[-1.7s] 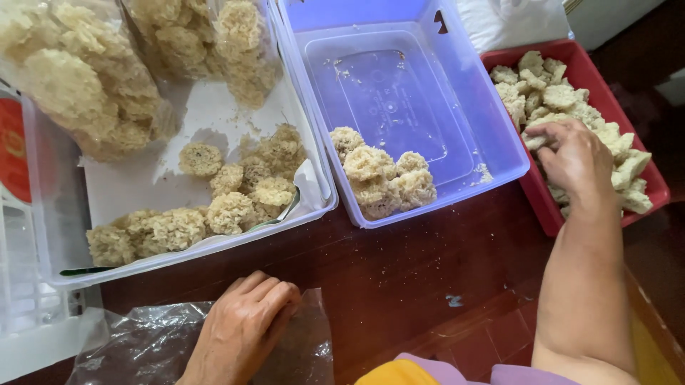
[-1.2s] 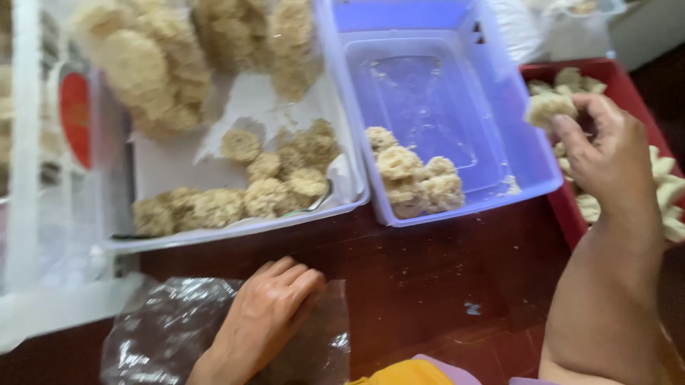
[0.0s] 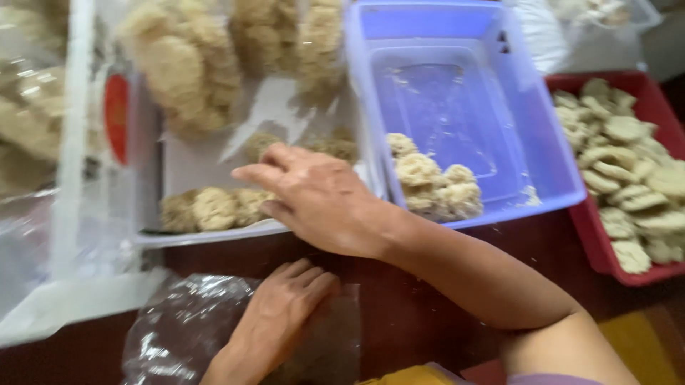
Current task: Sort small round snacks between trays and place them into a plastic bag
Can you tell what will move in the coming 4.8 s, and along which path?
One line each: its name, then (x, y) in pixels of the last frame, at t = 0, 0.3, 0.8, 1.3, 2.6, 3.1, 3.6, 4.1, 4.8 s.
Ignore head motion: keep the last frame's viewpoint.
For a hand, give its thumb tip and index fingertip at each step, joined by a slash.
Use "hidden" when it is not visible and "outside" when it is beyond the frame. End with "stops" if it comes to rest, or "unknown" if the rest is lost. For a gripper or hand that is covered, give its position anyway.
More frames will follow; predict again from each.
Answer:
clear plastic bag: (214, 326) (214, 326) (214, 326) (245, 315) (166, 318) (182, 312) (206, 289) (286, 266) (320, 283)
round rice cracker: (607, 157) (607, 157) (607, 160) (626, 167) (288, 292) (317, 317) (230, 298) (193, 286) (213, 335)
left hand: (330, 302)/(334, 293) (336, 301)/(334, 295) (340, 296)/(339, 292) (328, 297)/(326, 277) (302, 314)/(285, 325) (298, 303)/(286, 317) (355, 320)/(347, 329) (374, 343)/(370, 356) (218, 291)/(223, 287)
right hand: (267, 202)/(242, 169) (494, 132)/(485, 111) (605, 197)/(591, 174) (641, 179)/(650, 167) (293, 323)/(302, 307) (338, 338)/(327, 336) (302, 305)/(250, 248) (225, 307)/(198, 261) (240, 325)/(214, 316)

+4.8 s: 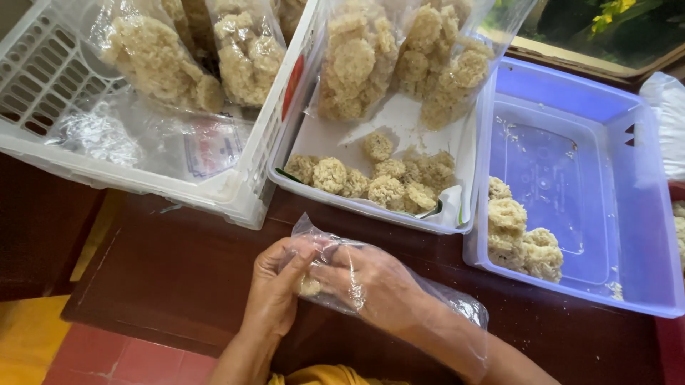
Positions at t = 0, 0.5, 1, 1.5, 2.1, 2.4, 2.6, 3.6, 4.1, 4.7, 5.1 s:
clear plastic bag: (385, 289) (380, 277) (347, 247) (349, 251) (345, 245) (338, 241) (340, 240) (347, 244) (356, 242) (359, 252) (358, 255)
round rice cracker: (308, 282) (300, 269) (269, 261) (271, 261) (275, 260) (284, 259) (287, 261) (293, 264) (313, 263) (323, 274) (327, 273)
round rice cracker: (421, 196) (421, 196) (421, 196) (412, 174) (426, 268) (369, 264) (372, 253) (365, 239) (359, 242) (347, 256) (345, 260)
left hand: (312, 253)/(317, 252) (318, 261)/(313, 244) (259, 239)/(263, 231) (261, 242)/(265, 232) (262, 241)/(268, 229) (275, 242)/(280, 233) (279, 242)/(282, 234) (297, 244)/(298, 237) (303, 238)/(322, 236) (322, 243)/(325, 230) (329, 252)/(339, 243)
right hand: (325, 286)/(309, 269) (315, 279)/(308, 254) (454, 176)/(444, 168) (412, 184)/(424, 161) (452, 280)/(429, 264) (403, 288)/(366, 257) (407, 280)/(371, 239) (384, 249)/(373, 229) (368, 255)/(365, 240) (353, 260)/(355, 246) (361, 267)/(359, 254)

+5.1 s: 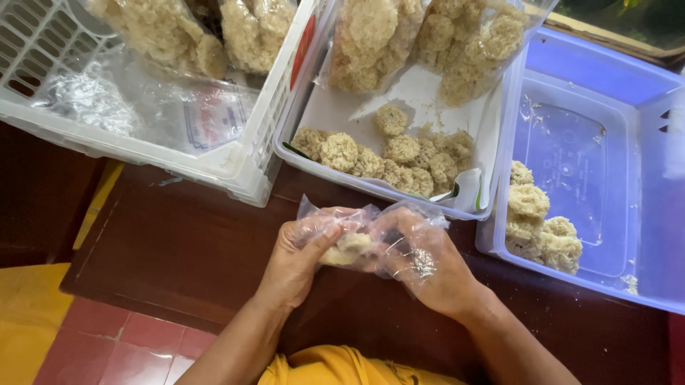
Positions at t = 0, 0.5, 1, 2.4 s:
clear plastic bag: (369, 238) (368, 244) (376, 256) (383, 251)
round rice cracker: (336, 257) (330, 261) (338, 279) hidden
round rice cracker: (354, 243) (346, 250) (346, 265) hidden
left hand: (339, 235)/(350, 226) (336, 242)/(338, 222) (352, 251)/(359, 243) (349, 251)/(363, 225)
right hand: (374, 252)/(372, 239) (373, 263)/(363, 249) (365, 280)/(360, 263) (364, 273)/(350, 253)

